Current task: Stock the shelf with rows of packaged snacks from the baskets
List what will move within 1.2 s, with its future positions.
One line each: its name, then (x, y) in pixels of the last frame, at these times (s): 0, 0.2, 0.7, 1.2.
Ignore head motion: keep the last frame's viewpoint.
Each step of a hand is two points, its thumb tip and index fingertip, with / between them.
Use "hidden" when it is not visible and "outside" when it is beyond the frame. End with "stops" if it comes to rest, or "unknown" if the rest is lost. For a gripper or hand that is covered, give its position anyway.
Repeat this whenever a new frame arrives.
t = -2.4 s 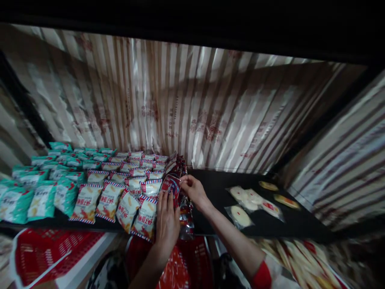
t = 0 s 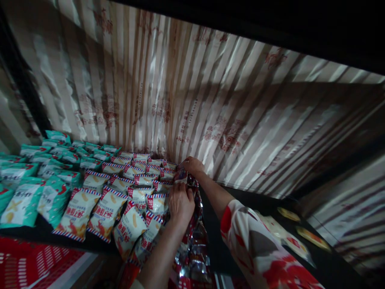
dark red foil snack packets: (182, 177) (184, 179) (183, 181) (189, 192)
left hand: (188, 190)/(186, 186) (190, 191)/(185, 183) (189, 192)/(186, 185) (188, 207)/(190, 198)
right hand: (185, 163)/(186, 161) (179, 164)/(177, 161) (176, 180)/(179, 178) (198, 170)/(192, 166)

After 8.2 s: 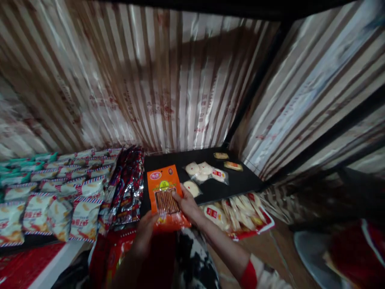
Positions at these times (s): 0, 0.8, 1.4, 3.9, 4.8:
orange snack stick packet: (167, 197) (166, 171) (159, 159) (158, 153) (158, 153)
left hand: (163, 210)/(163, 207) (162, 177)/(161, 174) (160, 168)/(158, 165) (128, 252)/(132, 252) unknown
right hand: (172, 190)/(170, 185) (171, 170)/(172, 162) (164, 161)/(166, 154) (141, 244)/(140, 245) outside/(133, 283)

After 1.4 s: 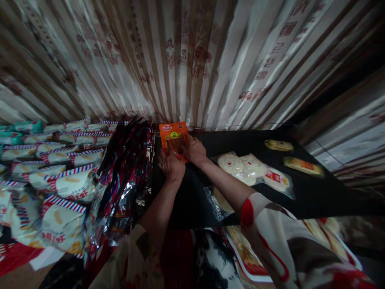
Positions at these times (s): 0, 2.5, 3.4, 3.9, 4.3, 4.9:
orange snack stick packet: (175, 141) (173, 132) stops
orange snack stick packet: hidden hidden hidden outside (179, 169) (176, 145)
left hand: (176, 158)/(174, 153) (133, 251)/(138, 250) unknown
right hand: (183, 147)/(186, 136) (148, 243)/(148, 241) outside (199, 281)/(200, 249) (193, 170)/(192, 164) (188, 145)/(189, 140)

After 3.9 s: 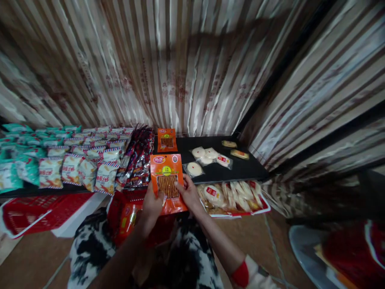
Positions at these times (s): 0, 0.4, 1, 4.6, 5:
orange snack stick packet: (168, 183) (169, 151) (168, 141) (168, 137) (168, 137)
orange snack stick packet: hidden hidden hidden (175, 173) (170, 150)
right hand: (174, 183)/(176, 178) (176, 153)/(177, 151) (175, 142)/(176, 140) (181, 173)/(184, 165) (175, 149)/(178, 144)

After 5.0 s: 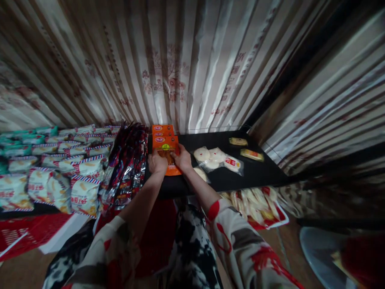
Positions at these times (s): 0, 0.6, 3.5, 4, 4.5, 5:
orange snack stick packet: (167, 154) (164, 152) (163, 144) stops
orange snack stick packet: hidden hidden (146, 250) (166, 223) (169, 167) (165, 160)
left hand: (161, 158)/(157, 150) (161, 156)/(158, 152) (142, 260)/(147, 247) unknown
right hand: (172, 153)/(177, 146) (168, 152)/(171, 148) (157, 237)/(158, 229) (176, 213)/(176, 201) (176, 160)/(178, 150) (171, 154)/(173, 152)

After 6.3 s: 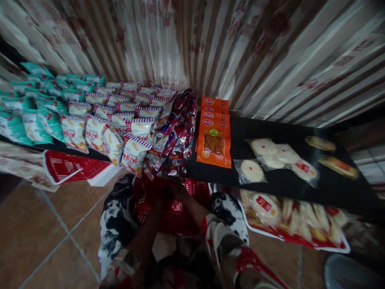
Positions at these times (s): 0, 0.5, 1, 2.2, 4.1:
orange snack stick packet: hidden hidden (168, 210) (202, 161) (214, 153)

